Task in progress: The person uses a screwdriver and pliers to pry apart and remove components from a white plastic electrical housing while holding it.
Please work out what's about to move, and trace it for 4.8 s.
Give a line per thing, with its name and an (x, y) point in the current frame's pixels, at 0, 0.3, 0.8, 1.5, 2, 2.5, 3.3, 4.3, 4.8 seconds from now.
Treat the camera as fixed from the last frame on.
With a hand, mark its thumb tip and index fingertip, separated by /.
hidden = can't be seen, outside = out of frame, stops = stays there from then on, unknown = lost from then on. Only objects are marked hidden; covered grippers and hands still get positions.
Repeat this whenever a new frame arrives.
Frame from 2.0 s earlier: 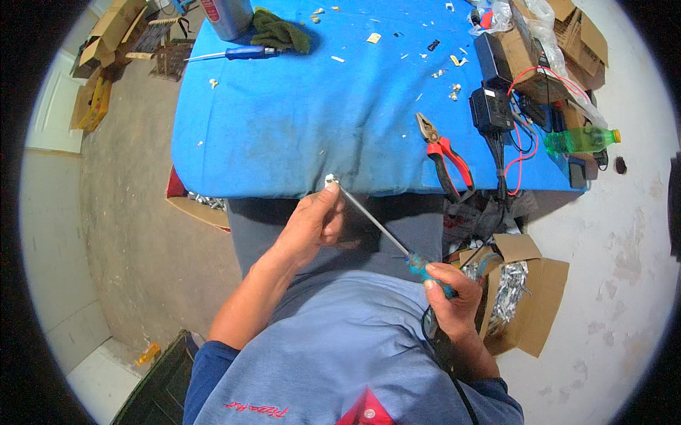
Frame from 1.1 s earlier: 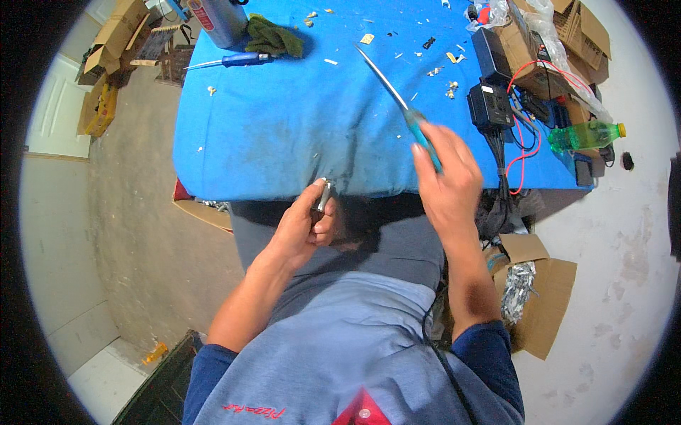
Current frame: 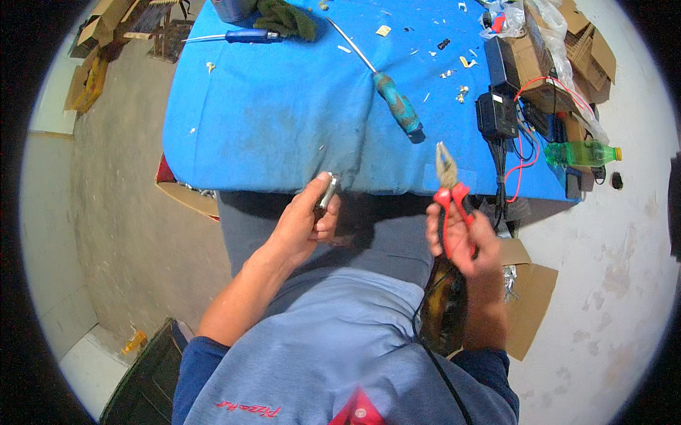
red and black pliers: (452, 195) (388, 218) (369, 221) (374, 216) (382, 223) (378, 227) (375, 224) (372, 232) (374, 231)
small metal and white plastic housing: (328, 192) (329, 193) (330, 194) (335, 191) (330, 200) (331, 204) (335, 203) stops
left hand: (321, 173)/(327, 209) (323, 175)/(328, 209) (326, 175)/(329, 217) (336, 187)/(335, 223) (348, 206)/(348, 220) (350, 209)/(353, 218) (352, 209)/(354, 213) (352, 209)/(355, 215) (357, 208)/(357, 215)
right hand: (474, 217)/(433, 203) (406, 261)/(377, 240) (395, 259)/(364, 241) (399, 251)/(375, 241) (404, 258)/(382, 242) (406, 263)/(391, 259) (399, 260)/(382, 255) (391, 266)/(372, 255) (384, 270)/(375, 258)

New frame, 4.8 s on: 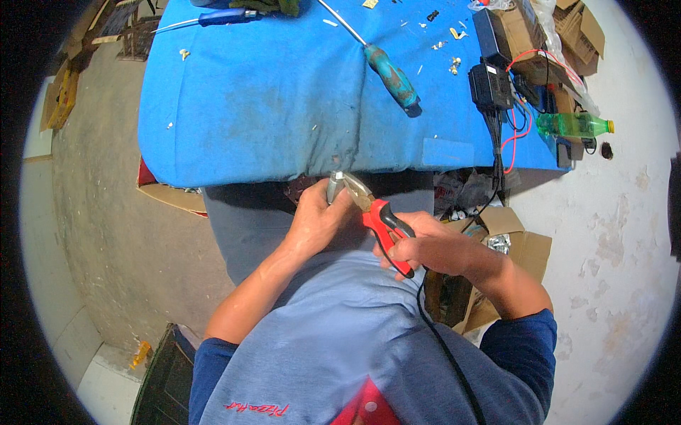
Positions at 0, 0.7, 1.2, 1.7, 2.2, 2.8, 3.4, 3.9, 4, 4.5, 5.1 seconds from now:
red and black pliers: (377, 214) (381, 213) (371, 219) (383, 223) (378, 222) (381, 220) (390, 222) (388, 221) (387, 221) (388, 222) (393, 216)
small metal and white plastic housing: (334, 186) (339, 187) (356, 188) (340, 191) (338, 193) (336, 194) (341, 197) (342, 198) (343, 198) (343, 199) (343, 204)
left hand: (355, 189)/(354, 197) (349, 191)/(343, 192) (355, 197)/(350, 196) (352, 195)/(352, 196) (352, 198)/(354, 198) (349, 199)/(348, 198) (358, 202)/(358, 203) (361, 205)/(362, 204) (361, 205)/(362, 204) (361, 206)/(367, 208) (363, 210)/(366, 213)
right hand: (391, 253)/(378, 240) (397, 248)/(402, 244) (403, 256)/(384, 249) (407, 257)/(387, 252) (403, 257)/(383, 252) (408, 250)/(386, 249) (419, 253)/(393, 246) (418, 253)/(396, 251) (417, 254)/(394, 248) (410, 255)/(407, 250) (417, 238)/(416, 214)

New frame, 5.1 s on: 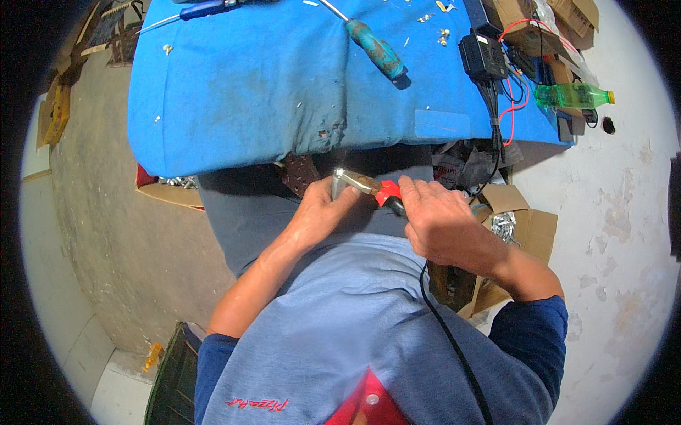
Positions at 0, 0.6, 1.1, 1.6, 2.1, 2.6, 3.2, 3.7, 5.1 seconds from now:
red and black pliers: (388, 192) (383, 191) (383, 190) (379, 212) (407, 199) (391, 212) (374, 214) (367, 212) (344, 193)
small metal and white plastic housing: (337, 184) (332, 185) (332, 189) (331, 204) (340, 201) (335, 202) (332, 201) (327, 206) (337, 221)
left hand: (358, 189)/(362, 192) (356, 187)/(361, 191) (355, 194)/(357, 205) (350, 209)/(345, 223) (361, 209)/(348, 225) (355, 214)/(345, 222) (348, 205)/(332, 232) (353, 216)/(334, 236) (362, 222)/(355, 229)
right hand: (415, 215)/(413, 189) (405, 208)/(402, 173) (405, 203)/(402, 181) (400, 233)/(389, 215) (411, 241)/(380, 217) (408, 241)/(389, 213) (394, 240)/(372, 205) (390, 235)/(371, 202) (349, 221)/(345, 190)

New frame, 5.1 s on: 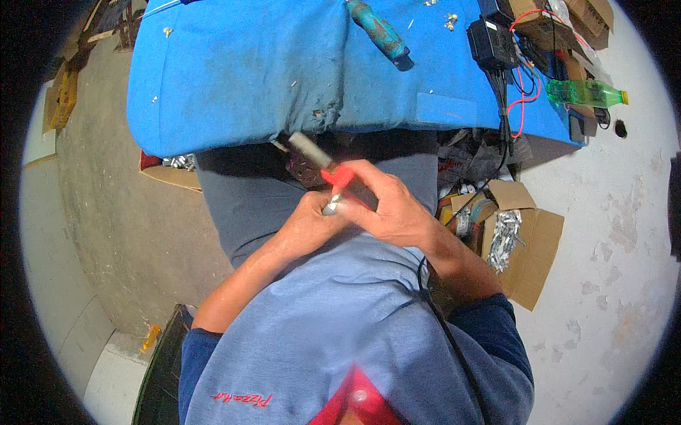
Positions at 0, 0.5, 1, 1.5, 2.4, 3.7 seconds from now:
red and black pliers: (339, 176) (376, 201) (371, 201) (369, 201) (375, 202) (379, 208)
small metal and white plastic housing: (332, 206) (318, 192) (317, 193) (322, 191) (327, 191) (333, 196)
left hand: (358, 209)/(350, 216) (341, 194)/(335, 212) (343, 193)/(340, 209) (339, 198)/(344, 205) (342, 198)/(344, 205) (347, 201)/(350, 204)
right hand: (344, 207)/(341, 174) (391, 227)/(383, 186) (391, 229)/(384, 181) (390, 228)/(382, 183) (393, 223)/(385, 185) (396, 233)/(388, 190)

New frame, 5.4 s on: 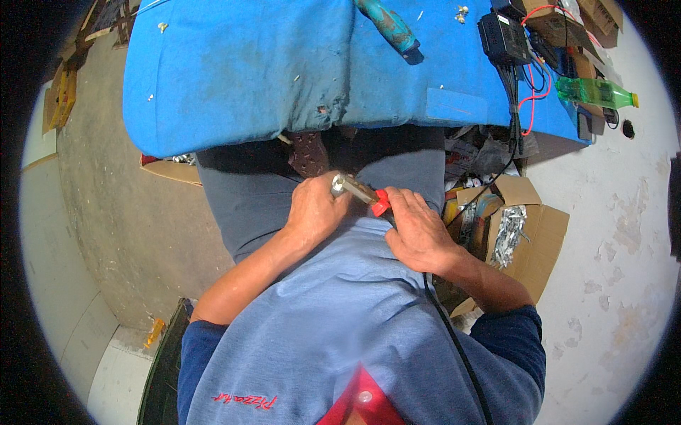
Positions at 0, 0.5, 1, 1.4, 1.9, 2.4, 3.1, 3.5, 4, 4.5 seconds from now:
small metal and white plastic housing: (338, 186) (337, 187) (334, 191) (333, 194) (334, 203) (335, 203) (333, 209) (333, 210) (332, 221) (323, 208)
left hand: (342, 190)/(343, 183) (343, 189)/(339, 187) (342, 195)/(341, 191) (343, 199)/(344, 196) (345, 207)/(352, 203) (349, 205)/(348, 210) (352, 215)/(356, 215) (351, 216)/(355, 219) (354, 224)/(342, 240) (349, 211)/(342, 225)
right hand: (396, 229)/(393, 190) (397, 223)/(391, 185) (398, 217)/(387, 181) (393, 222)/(382, 188) (393, 225)/(380, 191) (391, 222)/(377, 190) (386, 222)/(372, 196) (382, 224)/(369, 202) (381, 213)/(370, 195) (391, 227)/(377, 192)

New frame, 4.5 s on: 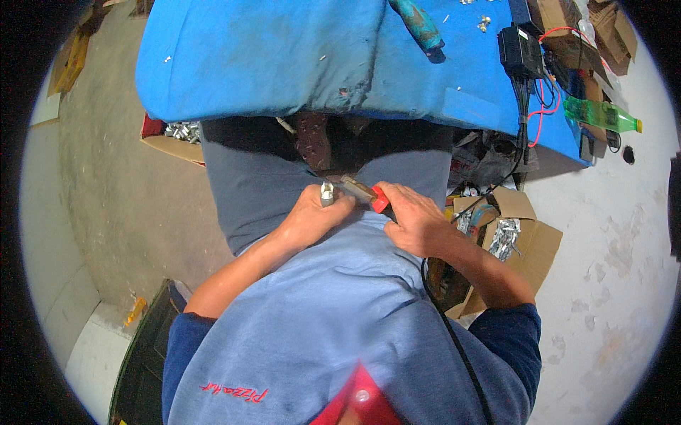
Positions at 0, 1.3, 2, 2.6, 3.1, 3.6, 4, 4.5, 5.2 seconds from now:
small metal and white plastic housing: (327, 194) (356, 218) (341, 208) (343, 212) (347, 215) (346, 218) (333, 202) (344, 211) (331, 198)
left hand: (353, 200)/(344, 214) (376, 224)/(361, 238) (367, 217)/(367, 223) (368, 221)/(365, 228) (363, 228)/(362, 231) (371, 229)/(364, 233) (366, 216)/(355, 227) (372, 225)/(374, 213) (355, 207)/(344, 224)
right hand: (392, 222)/(382, 186) (375, 213)/(368, 191) (398, 222)/(382, 191) (398, 217)/(383, 192) (393, 218)/(381, 200) (389, 214)/(378, 194) (392, 216)/(381, 196) (355, 213)/(348, 189) (391, 211)/(386, 177)

